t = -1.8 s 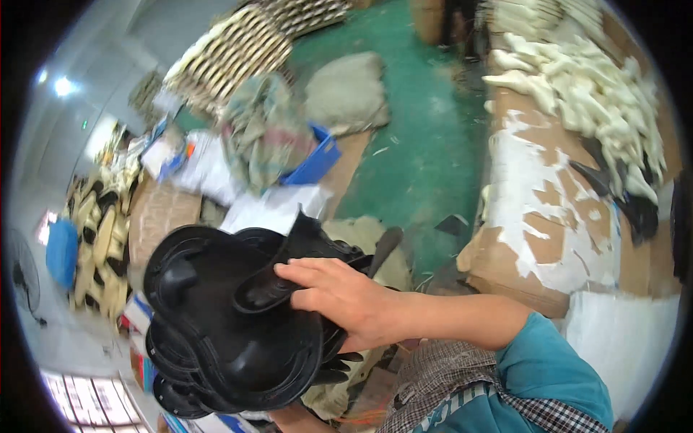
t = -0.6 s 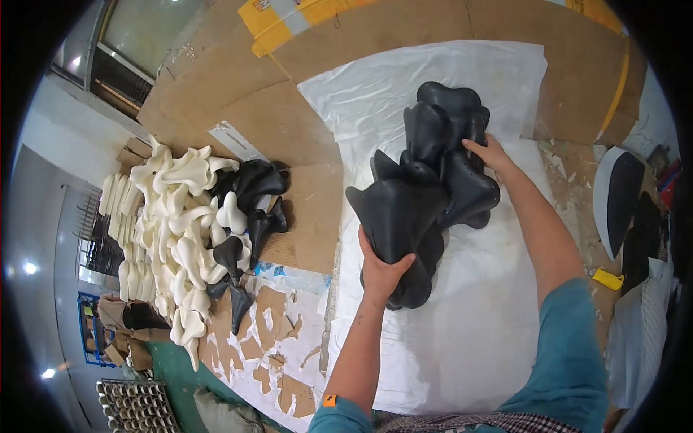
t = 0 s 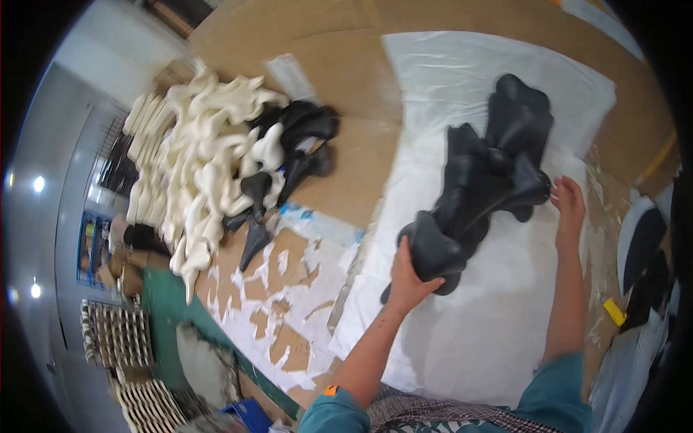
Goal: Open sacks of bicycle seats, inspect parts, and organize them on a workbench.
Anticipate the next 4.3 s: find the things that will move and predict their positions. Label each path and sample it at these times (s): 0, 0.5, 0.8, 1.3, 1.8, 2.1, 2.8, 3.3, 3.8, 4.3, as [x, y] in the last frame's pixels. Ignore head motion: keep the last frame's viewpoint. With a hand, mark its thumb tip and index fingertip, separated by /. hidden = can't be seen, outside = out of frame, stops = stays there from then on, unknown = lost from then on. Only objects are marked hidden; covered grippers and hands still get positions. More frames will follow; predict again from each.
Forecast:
left hand: [439, 279]/[405, 237] [326, 369]/[312, 356] outside outside outside outside outside outside outside outside
right hand: [561, 185]/[561, 176] [374, 303]/[367, 295] [300, 410]/[298, 408] outside outside outside outside outside outside outside

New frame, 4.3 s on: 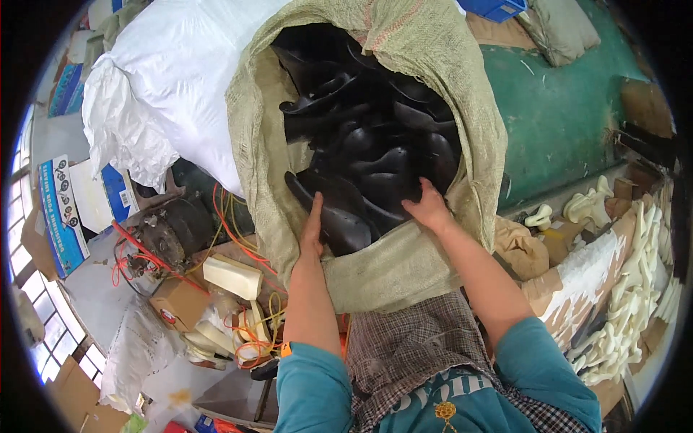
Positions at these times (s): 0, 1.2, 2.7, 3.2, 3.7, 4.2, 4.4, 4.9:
stack of black seat shells: [368, 189] [363, 192] outside outside outside outside outside hidden
left hand: [318, 194]/[322, 207] [352, 250]/[328, 231] outside outside outside [472, 391]/[483, 379] [487, 348]/[493, 332] [348, 186]/[348, 175]
right hand: [409, 202]/[422, 178] [394, 211]/[404, 170] outside outside outside outside [510, 419]/[513, 416] [465, 237]/[464, 226]

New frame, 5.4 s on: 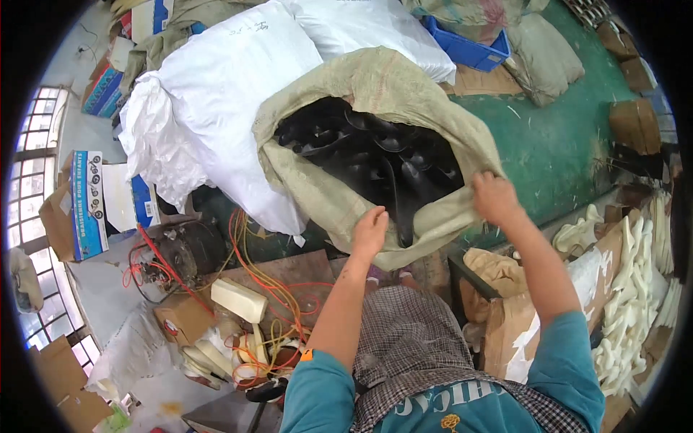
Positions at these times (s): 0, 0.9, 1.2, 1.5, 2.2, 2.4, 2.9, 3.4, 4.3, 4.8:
stack of black seat shells: hidden [402, 195] [390, 197] [368, 194] [397, 170] [403, 165] [396, 149] [390, 154] hidden outside
left hand: [383, 214]/[382, 208] [387, 265]/[393, 243] [386, 248]/[379, 221] [351, 206]/[342, 186] [389, 170]/[403, 168] [406, 164]/[413, 163] [386, 160]/[403, 156] [398, 170]/[397, 162] [551, 240]/[548, 190] outside
right hand: [482, 193]/[482, 185] [464, 183]/[465, 167] [397, 216]/[393, 193] [373, 165]/[366, 163] [397, 120]/[387, 102] [429, 118]/[411, 107] [432, 119]/[414, 102] [443, 164]/[430, 145] [584, 327]/[607, 325] outside

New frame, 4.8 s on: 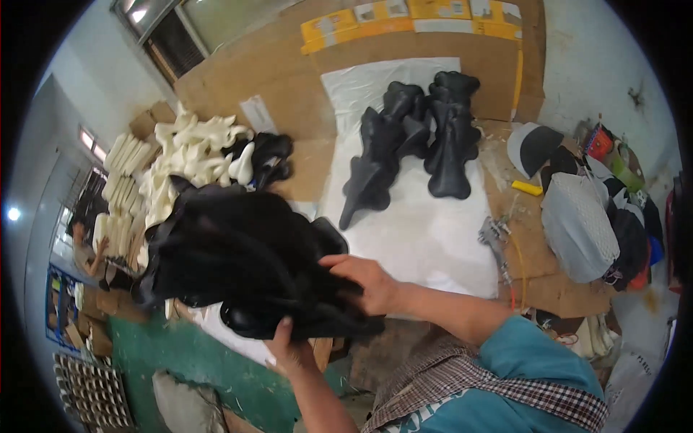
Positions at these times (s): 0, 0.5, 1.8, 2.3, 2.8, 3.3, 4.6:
stack of black seat shells: [249, 260] [429, 173] stops
metal spray gun: [495, 240] [495, 240] [518, 294] [510, 320] [478, 353] [473, 364] [411, 253]
black bicycle seat shell: hidden hidden [420, 247] [421, 239] [365, 233] [420, 235] [277, 197]
left hand: [288, 321]/[264, 296] [431, 220]/[405, 201] [415, 262]/[412, 253] [406, 241]/[407, 229] [353, 234]/[353, 222] [404, 230]/[408, 223] [265, 224]/[270, 225]
right hand: [345, 293]/[332, 276] [455, 215]/[455, 203] [510, 317]/[519, 288] [497, 344]/[509, 306] [468, 373]/[481, 342] [462, 386]/[485, 351] [403, 272]/[430, 245]

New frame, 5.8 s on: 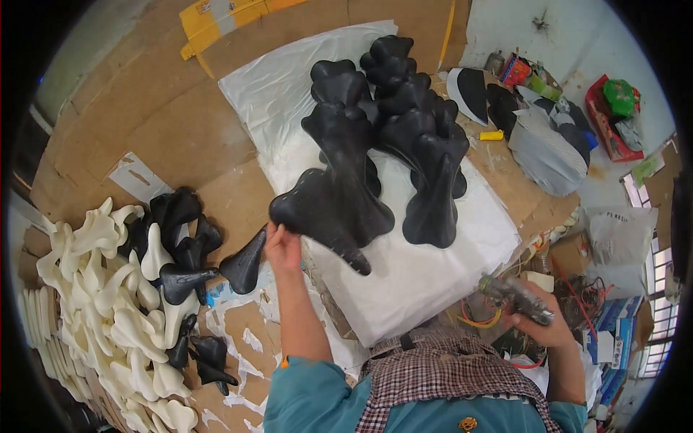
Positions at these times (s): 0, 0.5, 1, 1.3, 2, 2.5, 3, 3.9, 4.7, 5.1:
metal spray gun: [518, 299] [531, 312] [472, 282] [443, 262] [470, 279] [494, 312] [565, 274] [589, 277] [580, 284] [587, 245]
black bicycle seat shell: [316, 216] [356, 197] [240, 227] [249, 265] stops
black bicycle seat shell: hidden hidden hidden hidden hidden hidden hidden [411, 202] [354, 241] [400, 198]
left hand: [282, 227]/[276, 211] [343, 200]/[336, 191] [219, 263]/[204, 263] [263, 405]/[260, 405] [378, 420]/[379, 411] [395, 416]/[398, 413] [365, 353]/[367, 351] [406, 215]/[402, 202] [364, 261]/[364, 247] [399, 205]/[401, 204]
right hand: [517, 318]/[518, 280] [522, 332]/[520, 300] [477, 298]/[468, 268] [451, 273]/[435, 256] [479, 280]/[461, 274] [506, 314]/[486, 308] [563, 287]/[556, 266] [582, 299]/[583, 264] [574, 300]/[572, 270] [588, 261]/[580, 239]

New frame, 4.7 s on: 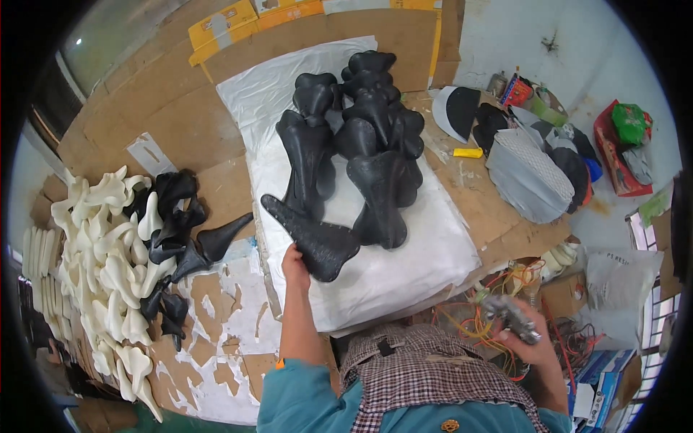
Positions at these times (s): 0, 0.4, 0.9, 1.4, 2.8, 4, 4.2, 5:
metal spray gun: [511, 317] [534, 271] [491, 248] [455, 247] [470, 231] stops
black bicycle seat shell: [317, 240] [367, 207] [362, 223] [188, 303] [188, 303] hidden hidden hidden
white foam seat pad: hidden hidden hidden hidden hidden [644, 284] [644, 277] [635, 243]
left hand: [302, 253]/[305, 241] [349, 209]/[352, 209] [349, 237]/[349, 230] [271, 342]/[266, 341] [330, 366]/[336, 369] [491, 301]/[487, 298] [495, 297]/[493, 298] [604, 275]/[610, 252]
right hand: [503, 335]/[507, 299] [532, 291]/[530, 265] [493, 264]/[486, 236] [461, 259]/[447, 238] [494, 278]/[500, 258] [639, 296]/[638, 298] [637, 282]/[634, 285] [642, 271]/[643, 267]

